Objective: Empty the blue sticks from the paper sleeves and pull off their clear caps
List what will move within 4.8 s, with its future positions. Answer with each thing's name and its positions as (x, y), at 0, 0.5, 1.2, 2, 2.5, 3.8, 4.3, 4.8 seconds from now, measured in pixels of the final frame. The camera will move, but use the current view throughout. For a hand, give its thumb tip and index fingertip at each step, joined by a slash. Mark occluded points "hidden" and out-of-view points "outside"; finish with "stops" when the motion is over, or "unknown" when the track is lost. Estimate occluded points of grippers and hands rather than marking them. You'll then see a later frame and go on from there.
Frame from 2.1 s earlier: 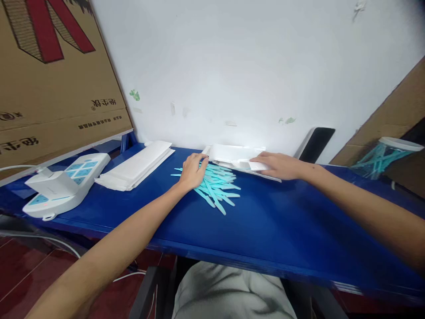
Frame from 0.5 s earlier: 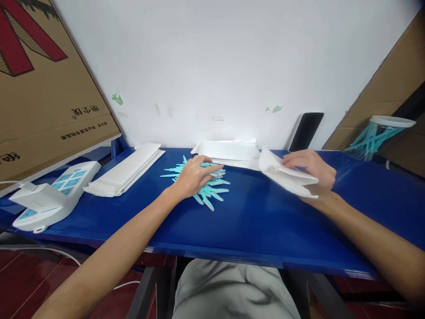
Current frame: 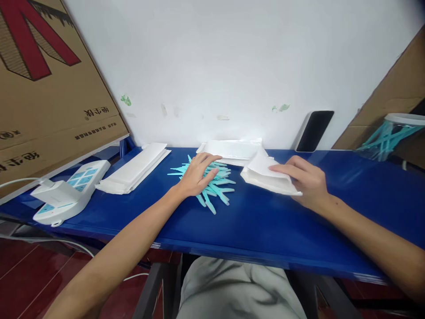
white paper sleeve: (268, 175) (235, 184) (130, 154) (134, 163) stops
white paper sleeve: (231, 149) (231, 149) (231, 149) (250, 147) (230, 155) (237, 142) (228, 123) (232, 141)
left hand: (218, 170)/(223, 159) (218, 178)/(223, 162) (133, 141)/(131, 132) (211, 157)/(216, 147) (206, 155)/(210, 158) (210, 158)/(212, 149) (206, 158)/(205, 147) (203, 161)/(206, 155)
right hand: (277, 174)/(268, 169) (254, 181)/(241, 170) (242, 161)/(240, 148) (255, 143)/(260, 147) (240, 174)/(229, 139) (252, 144)/(239, 127) (224, 125)/(207, 124) (234, 140)/(223, 133)

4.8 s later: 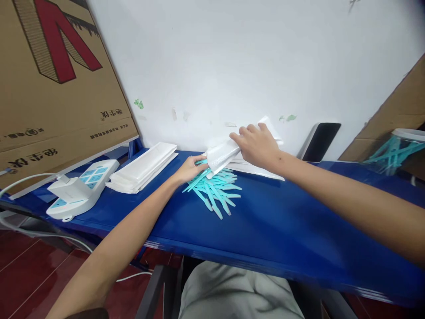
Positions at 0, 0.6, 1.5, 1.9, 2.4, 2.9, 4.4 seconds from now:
white paper sleeve: (240, 147) (255, 152) (264, 145) (258, 143) (245, 131) (247, 141) (269, 148)
left hand: (210, 165)/(213, 159) (202, 160)/(209, 165) (209, 161)/(210, 171) (219, 170)/(209, 178) (215, 164)/(215, 167) (214, 165)/(213, 157) (202, 166)/(202, 167)
right hand: (242, 146)/(232, 139) (260, 151)/(251, 145) (266, 147)/(259, 138) (257, 148)/(252, 137) (248, 130)/(232, 127) (249, 146)/(233, 134) (275, 157)/(278, 139)

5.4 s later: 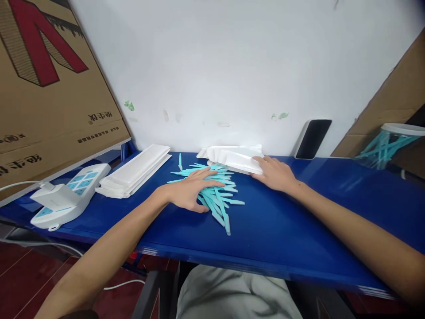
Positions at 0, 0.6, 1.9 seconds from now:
blue stick: (180, 162) (180, 162) (198, 158)
left hand: (206, 210)/(224, 187) (224, 194)/(222, 185) (197, 162)/(198, 161)

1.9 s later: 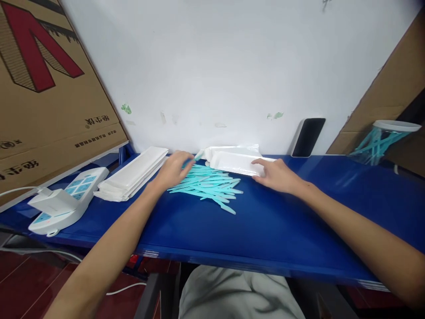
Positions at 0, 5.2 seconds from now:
white paper sleeve: (240, 163) (139, 163)
white paper sleeve: (234, 149) (248, 168)
right hand: (253, 175)/(251, 165) (260, 176)/(257, 155)

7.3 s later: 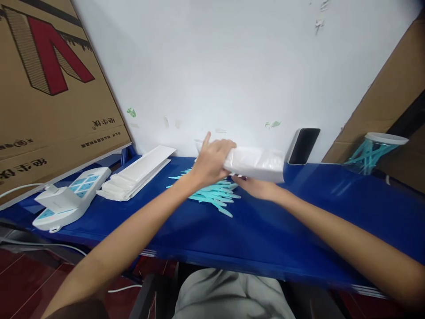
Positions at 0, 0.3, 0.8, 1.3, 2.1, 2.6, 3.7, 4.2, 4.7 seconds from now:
white paper sleeve: (246, 161) (203, 161) (197, 160) (184, 161) (153, 144) (137, 136) (170, 170) (139, 161) (147, 169)
pile of blue sticks: (209, 191) (209, 191) (209, 191) (209, 191) (209, 191) (209, 191) (204, 187) (199, 187) (199, 187)
left hand: (233, 165)/(237, 149) (201, 169)/(210, 162) (194, 174)/(209, 167) (180, 174)/(196, 161) (159, 159)/(170, 144) (148, 147)/(156, 134) (179, 170)/(177, 155) (141, 163)/(135, 157) unknown
right hand: (233, 174)/(229, 174) (238, 178)/(231, 173) (234, 188)/(230, 189) (233, 187)/(227, 183) (227, 183)/(227, 184) (217, 184)/(218, 185) (228, 190)/(225, 190) (256, 170)/(251, 171) (244, 173)/(239, 161)

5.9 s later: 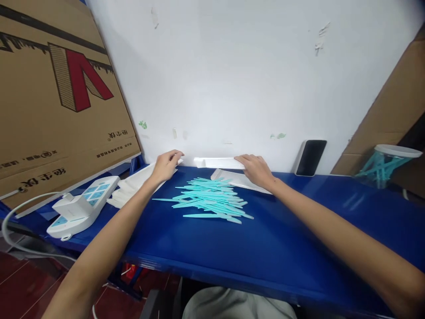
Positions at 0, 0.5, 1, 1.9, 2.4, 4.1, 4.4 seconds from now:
white paper sleeve: (222, 163) (252, 190) (263, 200) (216, 183) (200, 171) (172, 160) hidden
blue stick: hidden hidden hidden hidden hidden (252, 227) (260, 233)
left hand: (180, 155)/(184, 158) (246, 197)/(238, 181) (253, 215)/(260, 184) (206, 156)/(210, 158) (190, 159)/(192, 158) (167, 146)/(173, 150) unknown
right hand: (246, 168)/(235, 160) (260, 186)/(253, 172) (249, 194)/(244, 175) (217, 164)/(209, 151) (220, 165)/(214, 154) (223, 181)/(222, 180) (251, 229)/(268, 234)

